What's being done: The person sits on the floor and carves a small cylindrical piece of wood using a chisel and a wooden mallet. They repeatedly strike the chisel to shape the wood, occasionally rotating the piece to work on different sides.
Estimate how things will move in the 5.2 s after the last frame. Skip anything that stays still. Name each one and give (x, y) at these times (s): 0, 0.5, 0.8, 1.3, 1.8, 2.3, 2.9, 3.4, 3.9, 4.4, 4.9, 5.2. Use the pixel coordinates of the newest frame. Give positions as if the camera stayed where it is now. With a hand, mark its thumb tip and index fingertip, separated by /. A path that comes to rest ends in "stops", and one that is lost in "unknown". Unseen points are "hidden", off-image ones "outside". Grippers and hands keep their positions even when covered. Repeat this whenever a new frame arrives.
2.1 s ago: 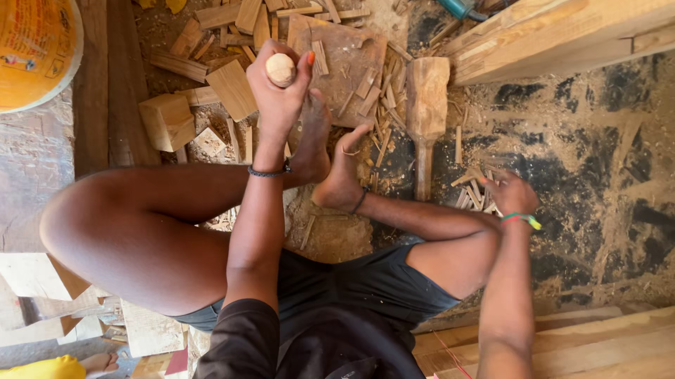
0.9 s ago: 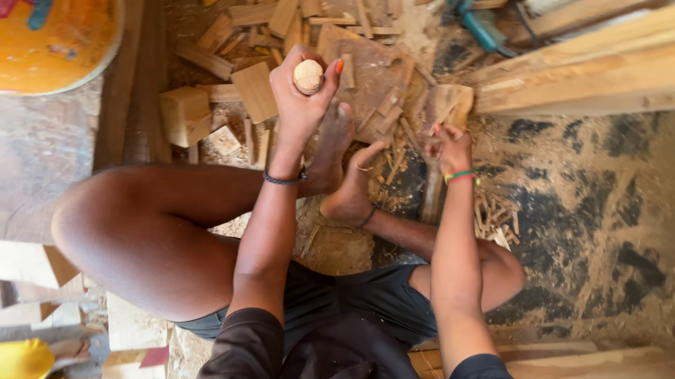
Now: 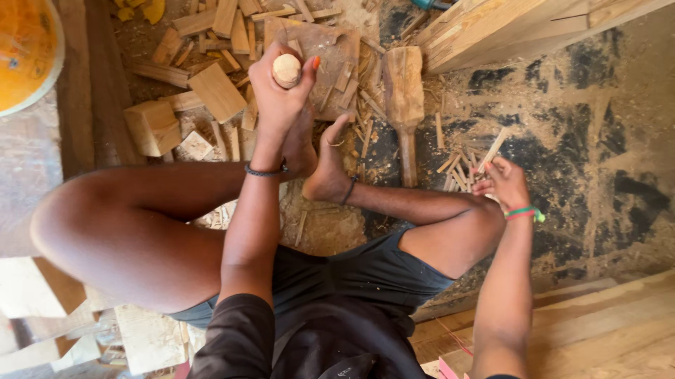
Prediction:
chisel with round wooden handle: (286, 71) (302, 75) (293, 73) (270, 71) (228, 65) (223, 48) (225, 45) (239, 46) (249, 55) (260, 54) (338, 44) (338, 51)
thin pale wood strip: (493, 151) (446, 137) (434, 131) hidden hidden hidden hidden hidden hidden hidden hidden hidden
small flat wood piece: (348, 94) (348, 94) (348, 94) (348, 94) (348, 94) (360, 79) (310, 80) (314, 81) hidden hidden hidden hidden
left hand: (315, 61)/(299, 69) (331, 64)/(315, 73) (326, 63)/(309, 72) (303, 57)/(285, 67) (259, 37)/(244, 51) (249, 21)/(236, 36) (250, 19)/(237, 31) (265, 25)/(251, 37) (277, 35)/(262, 45) (292, 38)/(276, 46) (367, 43)/(349, 41) (361, 54)/(343, 47)
right hand: (484, 163)/(477, 162) (439, 155)/(426, 148) (425, 152)/(420, 147) (554, 188)/(577, 190) (384, 87)/(393, 93) (371, 89)/(372, 90) (330, 83)/(326, 76) (325, 89)/(322, 81) (322, 87)/(320, 77) (392, 108)/(397, 103) (390, 126)/(421, 118) (394, 128)/(423, 119)

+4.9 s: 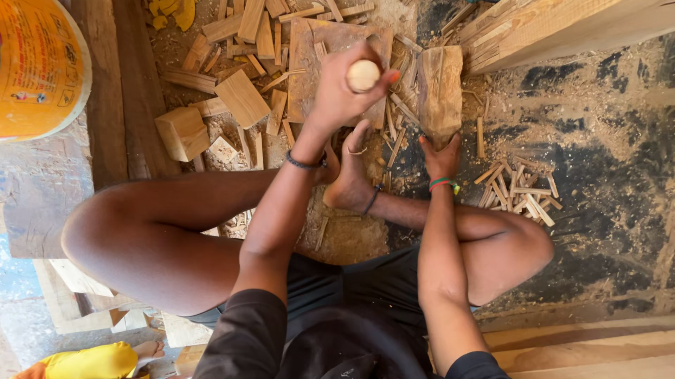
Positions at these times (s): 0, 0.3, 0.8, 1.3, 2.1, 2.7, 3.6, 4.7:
chisel with round wooden handle: (363, 76) (363, 80) (379, 88) (365, 63) (362, 82) (309, 63) (284, 71) (263, 60)
wooden mallet: (440, 102) (442, 104) (446, 104) (509, 62) (469, 103) (439, 97) (428, 99) (428, 99)
left hand: (395, 77)/(375, 74) (388, 84)/(369, 76) (394, 102)/(380, 89) (387, 77)/(371, 66) (380, 91)/(369, 83) (352, 60)/(330, 55) (320, 61)/(293, 59) (291, 48)/(262, 46)
right hand: (421, 139)/(457, 132) (426, 141)/(459, 133) (428, 142)/(462, 135) (461, 121)/(516, 99) (448, 172)/(536, 129) (432, 139)/(471, 117) (361, 84)/(354, 75) (368, 57)/(374, 56)

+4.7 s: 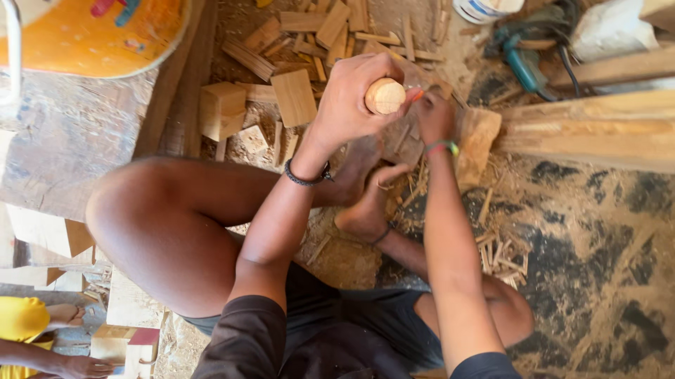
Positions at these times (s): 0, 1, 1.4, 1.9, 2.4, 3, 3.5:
chisel with round wooden handle: (385, 97) (403, 125) (406, 124) (406, 126) (432, 140) (443, 136) (444, 90)
left hand: (418, 97)/(391, 84) (432, 130)/(410, 115) (426, 131)/(410, 112) (427, 134)/(412, 116) (457, 145)/(438, 130) (463, 148)/(451, 135) (453, 117)/(449, 106)
right hand: (417, 97)/(421, 98) (387, 133)/(389, 125) (383, 135)/(383, 120) (381, 133)/(381, 124) (416, 169)/(418, 163) (452, 184)/(452, 180) (520, 159)/(512, 148)

